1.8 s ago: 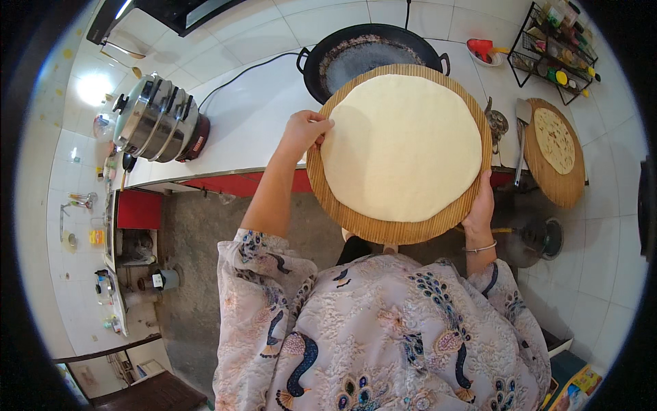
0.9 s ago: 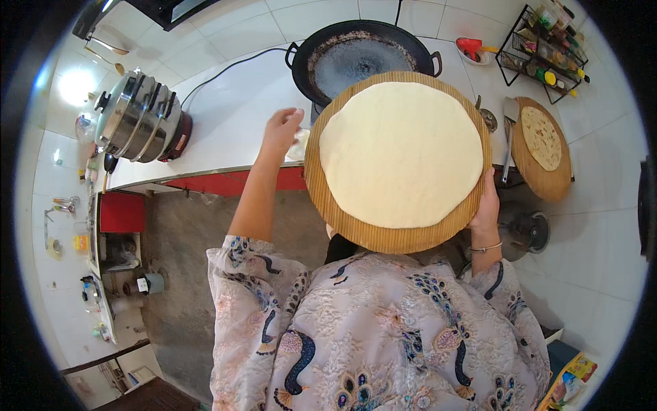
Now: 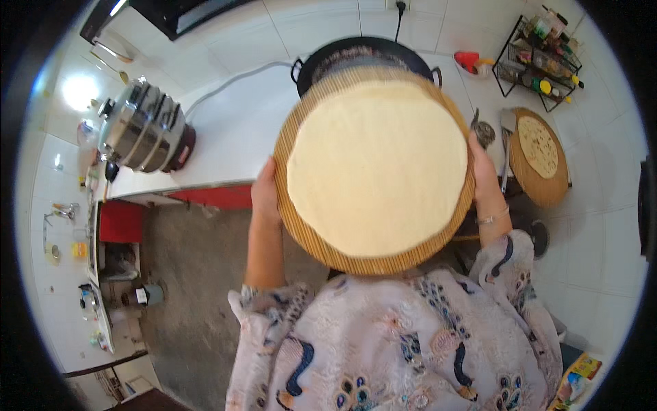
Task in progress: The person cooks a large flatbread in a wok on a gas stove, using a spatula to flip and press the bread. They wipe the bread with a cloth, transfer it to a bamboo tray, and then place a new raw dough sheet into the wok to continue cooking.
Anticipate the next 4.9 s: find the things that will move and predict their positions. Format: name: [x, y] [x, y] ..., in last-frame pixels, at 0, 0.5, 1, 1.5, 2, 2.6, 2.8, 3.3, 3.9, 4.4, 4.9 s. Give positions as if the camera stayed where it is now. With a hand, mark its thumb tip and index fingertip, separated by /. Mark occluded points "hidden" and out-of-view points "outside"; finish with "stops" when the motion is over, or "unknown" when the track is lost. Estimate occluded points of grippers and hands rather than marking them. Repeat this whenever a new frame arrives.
round bamboo tray: [375, 171] [406, 145] [427, 126] [405, 121] [413, 123] [406, 119] [381, 96] [386, 101] [443, 163] [511, 186] [511, 189]
raw round dough sheet: [377, 169] [411, 141] [433, 120] [410, 115] [395, 95] [397, 102] [375, 85] [367, 81] [367, 92] stops
left hand: [270, 162]/[287, 156] [307, 160]/[324, 151] [344, 133]/[361, 128] [276, 102]/[287, 100] [327, 83]/[331, 65] [391, 109]/[398, 84] [402, 89]/[406, 77] [393, 81]/[395, 72] [388, 74]/[396, 75] [394, 109]/[403, 92] [397, 117]/[408, 101]
right hand: [471, 137]/[451, 134] [520, 187]/[480, 168] [507, 171]/[491, 157] [475, 161]/[464, 151] [477, 167]/[467, 156] [470, 151]/[461, 145] [439, 109]/[430, 109] [446, 113]/[437, 111] [537, 230]/[526, 215] [548, 292]/[546, 275] [542, 289]/[538, 277]

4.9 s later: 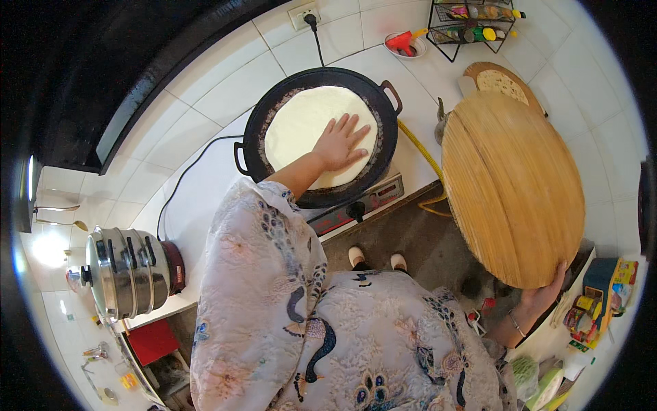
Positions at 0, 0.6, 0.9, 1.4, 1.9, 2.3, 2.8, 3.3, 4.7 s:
round bamboo tray: [512, 188] [508, 172] [499, 172] [477, 170] [286, 294] [247, 296] [237, 253] stops
folded pale cloth: [295, 234] [295, 234] [295, 234] [295, 234] [295, 234] [295, 234] [295, 234] [285, 243] [208, 344]
left hand: [365, 151]/[368, 127] [346, 117]/[335, 95] [311, 173]/[301, 144] [357, 235]/[349, 212] [264, 346]/[271, 332] [239, 327]/[240, 320] [257, 287]/[258, 284] [247, 294]/[250, 293] [209, 350]/[211, 348]
right hand: [566, 266]/[559, 250] [566, 248]/[559, 231] [560, 231]/[550, 216] [545, 218]/[533, 203] [362, 293]/[349, 281] [280, 283]/[276, 281] [303, 244]/[299, 234] [292, 233]/[291, 230] [207, 337]/[213, 339]

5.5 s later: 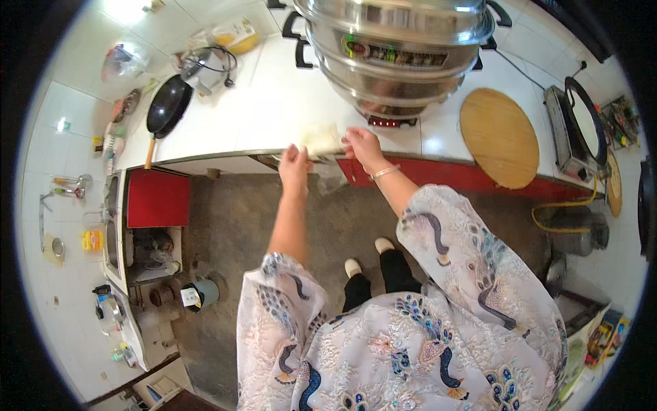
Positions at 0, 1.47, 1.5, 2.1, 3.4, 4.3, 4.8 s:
folded pale cloth: [321, 140] [312, 125] stops
left hand: [305, 148]/[297, 144] [307, 268]/[310, 266] [308, 267]/[312, 266] [309, 273]/[316, 271] [317, 264]/[323, 262] [318, 271]/[324, 270] [309, 262]/[314, 261]
right hand: [348, 132]/[345, 133] [403, 122]/[405, 129] [403, 121]/[405, 129] [402, 117]/[405, 127] [398, 121]/[399, 129] [403, 120]/[396, 133] [422, 157]/[416, 154]

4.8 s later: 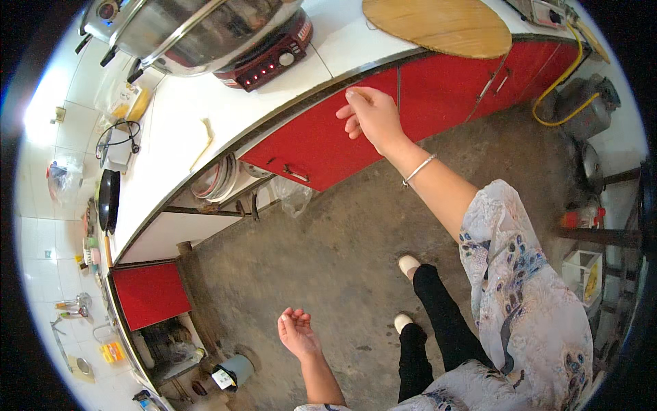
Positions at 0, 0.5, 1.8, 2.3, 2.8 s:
steamer control knob: [286, 59] [286, 59] [295, 53] stops
left hand: [283, 315]/[290, 311] [269, 307]/[276, 303] [279, 313]/[287, 309] [260, 328]/[265, 321] [264, 319]/[263, 310]
right hand: [350, 93]/[343, 97] [349, 83]/[344, 84] [287, 56]/[307, 60] [338, 83]/[350, 77] [433, 195]/[441, 209]

